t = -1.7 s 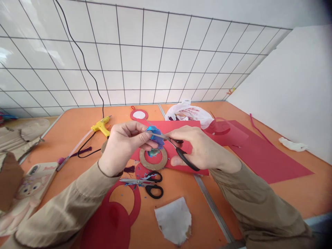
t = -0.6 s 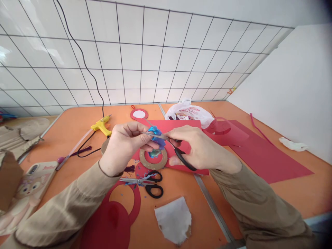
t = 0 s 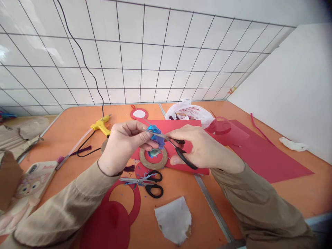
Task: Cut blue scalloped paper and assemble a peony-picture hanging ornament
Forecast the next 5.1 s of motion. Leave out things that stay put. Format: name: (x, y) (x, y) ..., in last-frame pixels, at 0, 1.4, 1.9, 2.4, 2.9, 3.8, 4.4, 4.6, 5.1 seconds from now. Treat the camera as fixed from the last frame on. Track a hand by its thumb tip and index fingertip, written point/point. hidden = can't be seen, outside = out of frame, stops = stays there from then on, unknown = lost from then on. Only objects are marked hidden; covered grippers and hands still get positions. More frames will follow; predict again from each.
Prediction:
blue cutout with pink peony picture: (155, 138) (150, 150) (150, 154) (149, 154) (146, 158) (127, 135) (139, 134) (142, 134) (146, 142)
large black-handled scissors: (174, 143) (174, 145) (173, 149) (171, 146) (171, 148) (149, 210) (140, 221) (139, 221) (127, 220)
left hand: (158, 132)/(151, 135) (156, 135)/(153, 140) (160, 143)/(153, 144) (159, 141)/(154, 144) (155, 148)/(152, 149) (133, 122)/(125, 124) (140, 126)/(134, 126) (143, 127)/(139, 128) (150, 130)/(140, 131)
right hand: (165, 159)/(175, 151) (166, 165)/(175, 155) (168, 172)/(180, 156) (166, 168)/(178, 156) (168, 169)/(188, 153) (162, 210)/(153, 202) (148, 212)/(150, 215) (148, 213)/(152, 217) (144, 153)/(152, 151)

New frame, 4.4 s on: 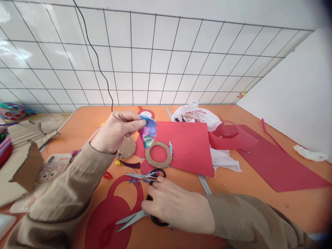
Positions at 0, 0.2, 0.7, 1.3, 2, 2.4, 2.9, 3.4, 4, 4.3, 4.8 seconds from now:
blue cutout with pink peony picture: (148, 131) (151, 131) (154, 139) (155, 168) (152, 162) (161, 143) (153, 144) (126, 142) (145, 144) (139, 151) (139, 139)
large black-handled scissors: (144, 214) (144, 214) (133, 210) stops
left hand: (149, 124)/(144, 124) (152, 125)/(148, 127) (159, 129)/(149, 129) (161, 135)/(150, 136) (156, 136)/(152, 144) (162, 140)/(159, 138) (154, 142)/(150, 138) (124, 134)/(123, 136) (134, 129)/(134, 123) (129, 130)/(129, 131) (142, 139)/(139, 138)
right hand: (152, 207)/(154, 209) (152, 207)/(156, 211) (152, 150)/(159, 148) (156, 144)/(160, 148) (156, 154)/(157, 156) (163, 135)/(164, 139) (157, 135)/(162, 139) (130, 133)/(133, 135) (139, 138)/(144, 140) (138, 142)/(143, 145) (154, 138)/(157, 143)

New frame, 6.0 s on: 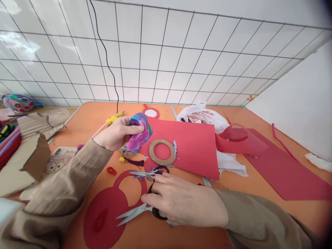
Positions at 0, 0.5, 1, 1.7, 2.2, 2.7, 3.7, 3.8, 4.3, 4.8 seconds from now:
blue cutout with pink peony picture: (139, 133) (146, 136) (154, 150) (155, 152) (153, 151) (152, 151) (150, 156) (151, 156) (148, 158) (146, 161)
large black-handled scissors: (145, 207) (197, 154) (186, 151) (184, 153) (183, 153) (181, 152) (181, 154) stops
left hand: (146, 128)/(144, 130) (150, 138)/(146, 134) (160, 152)/(156, 150) (158, 155)/(155, 152) (157, 154)/(155, 152) (156, 154)/(153, 151) (160, 148)/(159, 151) (161, 149)/(159, 153) (157, 150)/(156, 153) (156, 154)/(152, 158)
right hand: (162, 209)/(151, 204) (205, 190)/(186, 159) (189, 166)/(168, 151) (190, 172)/(172, 162) (185, 170)/(171, 160) (181, 170)/(179, 162) (180, 177)/(174, 163) (178, 177)/(171, 162) (180, 173)/(176, 164) (178, 178)/(174, 163)

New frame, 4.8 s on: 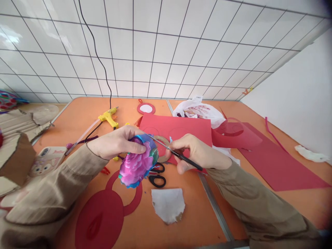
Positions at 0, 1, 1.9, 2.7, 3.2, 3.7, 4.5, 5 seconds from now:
blue cutout with pink peony picture: (138, 160) (137, 166) (138, 139) (142, 144) (140, 143) (128, 123) (123, 121) (121, 124)
large black-handled scissors: (175, 153) (173, 155) (176, 145) (172, 148) (173, 145) (155, 183) (149, 222) (143, 212)
left hand: (149, 152)/(145, 156) (149, 158)/(149, 160) (139, 136)/(138, 137) (145, 139)/(144, 141) (145, 140)/(143, 142) (131, 117)/(131, 116) (126, 118)/(127, 118) (124, 124)/(126, 123)
right hand: (172, 177)/(169, 160) (172, 180)/(172, 163) (174, 162)/(166, 149) (171, 171)/(168, 156) (166, 165)/(168, 154) (169, 188)/(161, 182) (159, 210)/(160, 217) (151, 202)/(154, 210)

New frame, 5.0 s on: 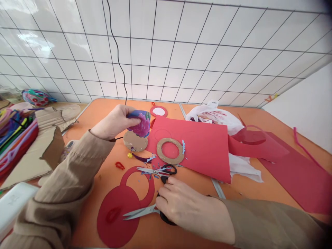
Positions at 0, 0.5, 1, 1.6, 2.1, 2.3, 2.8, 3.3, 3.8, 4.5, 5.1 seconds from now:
blue cutout with pink peony picture: (140, 123) (147, 128) (166, 143) (163, 143) (161, 143) (162, 143) (161, 142) (161, 142) (159, 141) (152, 138) (169, 144)
large black-handled scissors: (155, 209) (196, 170) (196, 129) (199, 131) (194, 146) (194, 146) (193, 146) (191, 146) (190, 145) (191, 142) (191, 135)
left hand: (143, 123)/(144, 123) (151, 125)/(149, 124) (170, 143)/(175, 138) (169, 141)/(168, 140) (167, 140)/(166, 140) (167, 141)/(167, 140) (165, 141)/(165, 138) (166, 141)/(164, 138) (163, 141)/(159, 140) (158, 136)/(158, 134) (176, 140)/(173, 143)
right hand: (163, 201)/(166, 208) (186, 184)/(169, 165) (181, 139)/(184, 131) (203, 144)/(186, 134) (199, 157)/(174, 145) (198, 159)/(174, 144) (194, 161)/(180, 152) (190, 161)/(172, 146) (186, 160)/(177, 149) (192, 155)/(181, 148) (179, 148)/(181, 136)

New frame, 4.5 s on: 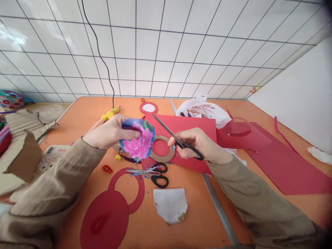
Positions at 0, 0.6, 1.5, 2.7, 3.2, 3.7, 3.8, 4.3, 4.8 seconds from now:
blue cutout with pink peony picture: (137, 140) (156, 144) (129, 122) (144, 136) (142, 135) (136, 137) (135, 137) (130, 139) (136, 145)
large black-handled scissors: (178, 140) (178, 133) (173, 149) (171, 147) (170, 147) (170, 148) (169, 149) stops
left hand: (144, 136)/(143, 134) (162, 141)/(160, 143) (134, 120)/(132, 120) (147, 133)/(149, 128) (146, 133)/(149, 126) (141, 133)/(139, 133) (140, 133)/(138, 133) (137, 134)/(135, 134) (142, 142)/(153, 130)
right hand: (178, 155)/(169, 147) (166, 148)/(168, 135) (168, 162)/(166, 153) (176, 161)/(163, 153) (174, 162)/(164, 155) (170, 163)/(164, 157) (167, 163)/(164, 157) (179, 170)/(167, 162) (180, 167)/(166, 161)

